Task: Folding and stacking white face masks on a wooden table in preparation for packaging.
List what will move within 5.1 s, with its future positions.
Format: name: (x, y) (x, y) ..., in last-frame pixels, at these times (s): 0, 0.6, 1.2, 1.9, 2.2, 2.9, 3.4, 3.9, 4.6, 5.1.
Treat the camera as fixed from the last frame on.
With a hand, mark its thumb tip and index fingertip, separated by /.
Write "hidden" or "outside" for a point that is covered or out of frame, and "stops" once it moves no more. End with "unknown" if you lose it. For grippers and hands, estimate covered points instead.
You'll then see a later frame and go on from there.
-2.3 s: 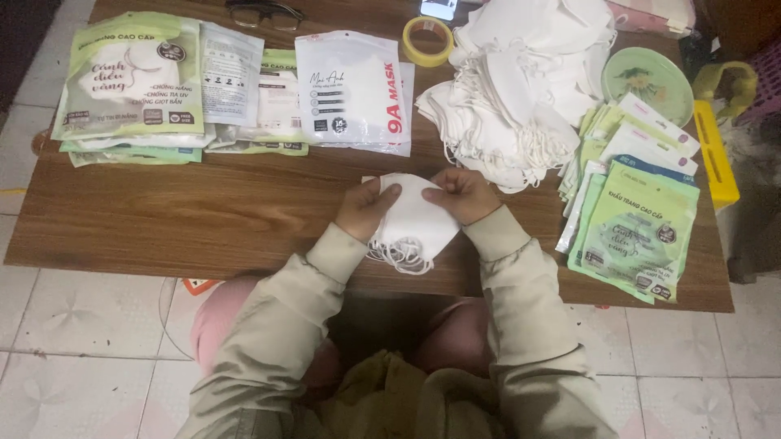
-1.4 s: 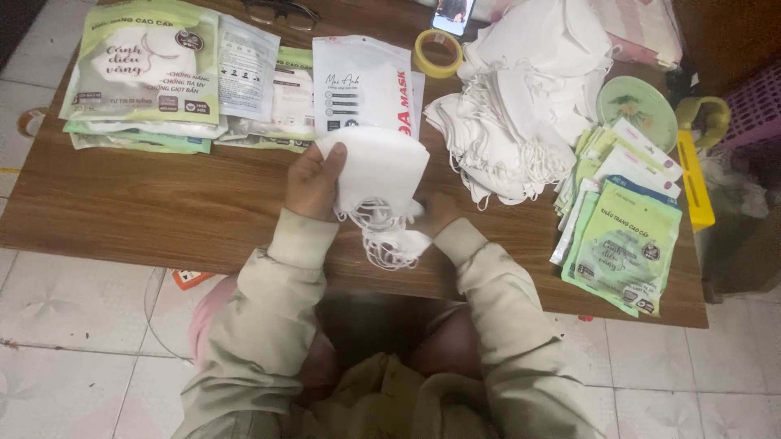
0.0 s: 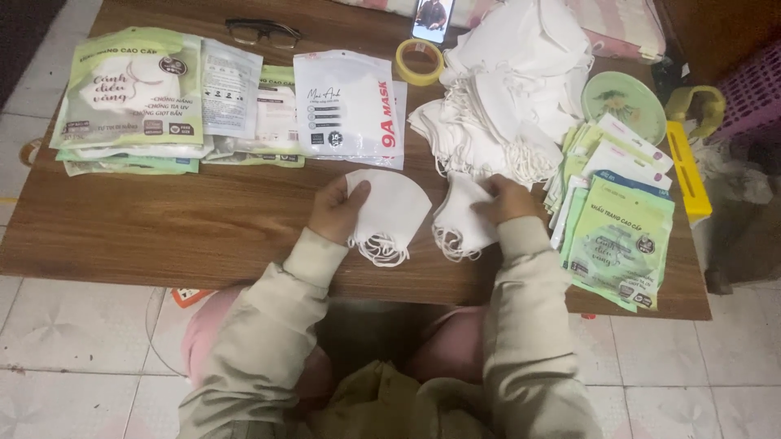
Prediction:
stack of white face masks: (389, 212) (391, 213) (388, 214) (389, 214) (383, 213) (403, 225) (400, 216) stops
small bunch of white face masks: (464, 215) (486, 181) (495, 183) (495, 183) (495, 183) (495, 183) (495, 183) (495, 183) (498, 188) (501, 219)
white face mask: hidden hidden hidden (485, 181) (446, 207) (412, 225) hidden hidden hidden hidden
left hand: (370, 180)/(371, 177) (374, 182)/(373, 179) (373, 184)/(373, 181) (373, 183)/(373, 180) (376, 183)/(376, 180) (402, 199)/(400, 193) (389, 204)/(375, 155) (376, 203)/(386, 182) (380, 207)/(388, 181) (382, 211)/(390, 181)
right hand: (475, 212)/(485, 193) (502, 170)/(513, 155) (492, 181)/(510, 162) (501, 169)/(505, 170) (458, 180)/(464, 173) (411, 198)/(412, 194) (404, 203)/(408, 190) (493, 182)/(515, 157) (505, 179)/(509, 167) (496, 195)/(498, 180)

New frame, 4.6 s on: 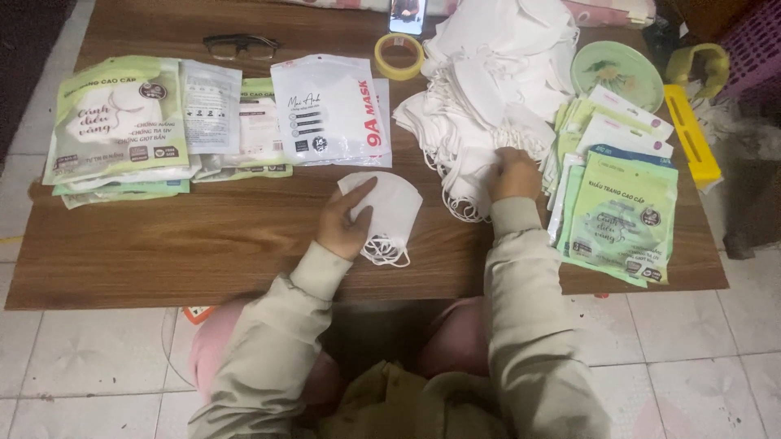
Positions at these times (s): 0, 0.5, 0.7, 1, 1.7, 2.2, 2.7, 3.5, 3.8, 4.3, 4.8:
stack of white face masks: (387, 212) (388, 212) (388, 213) (389, 215) (386, 215) (394, 225) (383, 225) (390, 237) (385, 235) (386, 231) (386, 227)
small bunch of white face masks: (471, 180) (470, 213) (464, 217) (463, 228) (491, 177) (478, 177) stops
white face mask: hidden hidden hidden hidden hidden hidden (504, 154) (401, 235) hidden hidden hidden
left hand: (368, 210)/(372, 182) (371, 213)/(374, 182) (372, 213)/(375, 182) (371, 213)/(376, 182) (371, 216)/(375, 185) (379, 229)/(380, 199) (373, 211)/(370, 196) (382, 211)/(377, 211) (376, 213)/(377, 211) (372, 206)/(373, 205) (370, 200)/(359, 203)
right hand: (497, 166)/(500, 154) (488, 184)/(488, 169) (474, 210)/(486, 180) (472, 216)/(477, 194) (492, 175)/(511, 153) (485, 177)/(498, 155) (503, 170)/(516, 151) (401, 200)/(401, 191) (488, 173)/(495, 154) (480, 175)/(496, 147) (473, 166)/(478, 156)

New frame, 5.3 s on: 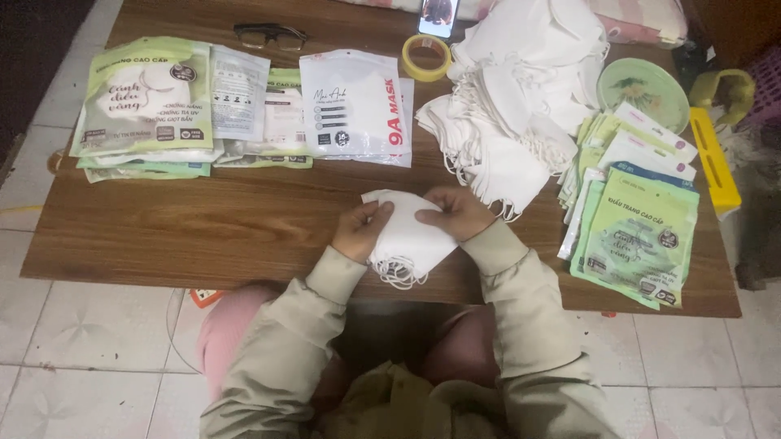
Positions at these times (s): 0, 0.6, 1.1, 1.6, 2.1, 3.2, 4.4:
stack of white face masks: (405, 234) (406, 232) (408, 235) (393, 223) (405, 233) stops
small bunch of white face masks: (508, 177) (508, 177) (508, 177) (508, 177) (508, 177) (482, 212) (482, 192)
white face mask: hidden hidden hidden (480, 192) (416, 228) hidden hidden
left hand: (395, 205)/(399, 207) (400, 208)/(398, 209) (400, 207)/(400, 209) (384, 202)/(384, 202) (395, 204)/(398, 206) (396, 205)/(392, 204) (400, 206)/(400, 206)
right hand: (413, 215)/(418, 211) (492, 177)/(496, 163) (503, 181)/(524, 158) (485, 173)/(491, 162) (417, 208)/(419, 201) (488, 218)/(499, 194) (490, 194)/(500, 177)

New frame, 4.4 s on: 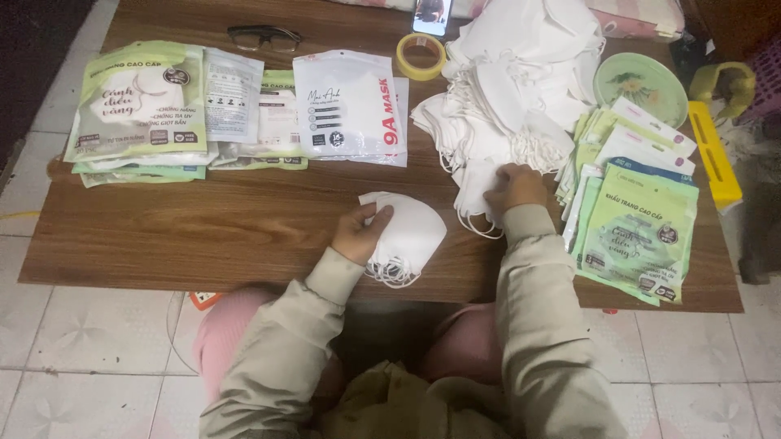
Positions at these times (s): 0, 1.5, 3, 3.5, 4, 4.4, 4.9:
stack of white face masks: (406, 234) (391, 235) (401, 231) (408, 235) (406, 235) (409, 237) (380, 211)
small bunch of white face masks: (480, 191) (492, 179) hidden hidden hidden hidden hidden
white face mask: hidden hidden (482, 176) (416, 227) hidden hidden hidden
left hand: (397, 208)/(397, 208) (391, 204)/(388, 205) (393, 207)/(390, 205) (395, 204)/(393, 206) (403, 202)/(390, 206) (403, 211)/(393, 208) (354, 187)/(357, 178)
right hand: (489, 193)/(499, 177) (423, 212)/(428, 198) (494, 163)/(500, 161) (413, 203)/(419, 199) (405, 212)/(411, 209) (433, 188)/(431, 186) (402, 216)/(407, 188)

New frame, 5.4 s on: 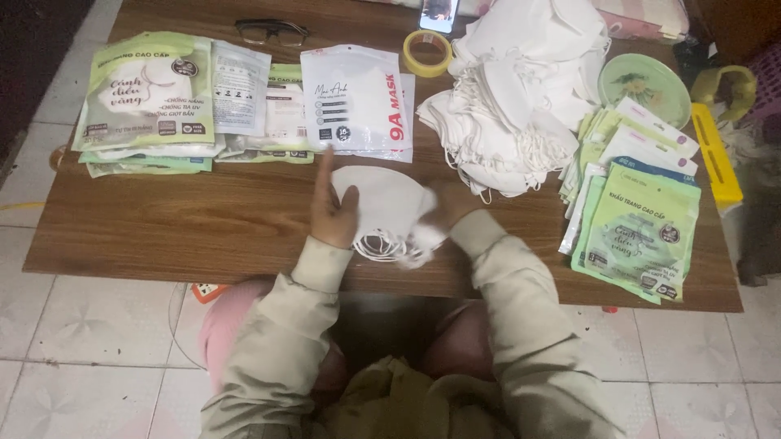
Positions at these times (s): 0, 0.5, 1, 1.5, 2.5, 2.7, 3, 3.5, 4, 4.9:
stack of white face masks: (383, 207) (395, 215) (398, 216) (391, 212) (396, 217) (389, 212) (392, 219) (395, 215) (401, 221) (390, 220)
small bunch of white face masks: (423, 239) (475, 179) (471, 183) (466, 186) (489, 185) stops
white face mask: hidden hidden hidden hidden (472, 171) (475, 182) (439, 217) hidden hidden hidden
left hand: (352, 185)/(327, 144) (371, 200)/(382, 182) (375, 198)/(386, 183) (380, 196)/(384, 183) (387, 199)/(390, 188) (382, 197)/(384, 185) (393, 194)/(394, 190) (390, 197)/(389, 194) (389, 195)/(389, 192) (386, 193)/(381, 194)
right hand: (413, 225)/(421, 198) (488, 181)/(499, 157) (493, 180)/(498, 167) (494, 174)/(502, 162) (480, 184)/(488, 173) (480, 180)/(491, 168) (441, 207)/(441, 197) (459, 187)/(461, 178) (481, 190)/(493, 167) (440, 188)/(440, 175)

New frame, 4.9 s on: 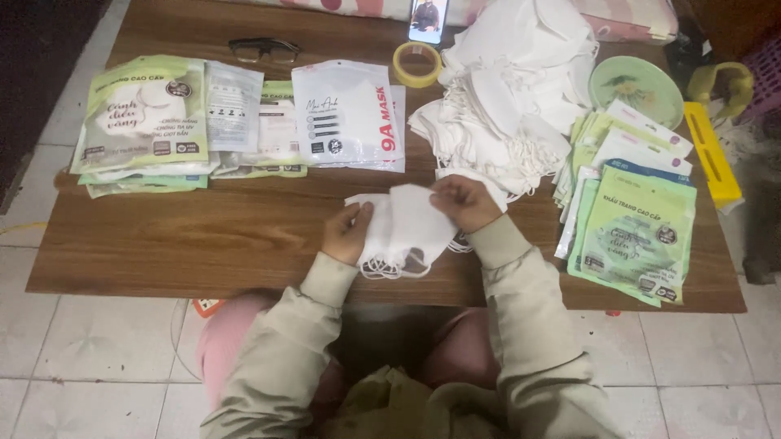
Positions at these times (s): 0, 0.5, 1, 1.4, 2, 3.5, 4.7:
small bunch of white face masks: (461, 204) (461, 204) (461, 204) (461, 204) (461, 204) (452, 207) (468, 189)
white face mask: (420, 224) (403, 229) hidden hidden hidden hidden hidden
right hand: (428, 201)/(428, 187) (414, 200)/(412, 191) (467, 200)/(479, 179) (467, 204)/(481, 179) (464, 189)/(475, 180) (453, 212)/(468, 174) (463, 181)/(457, 164)

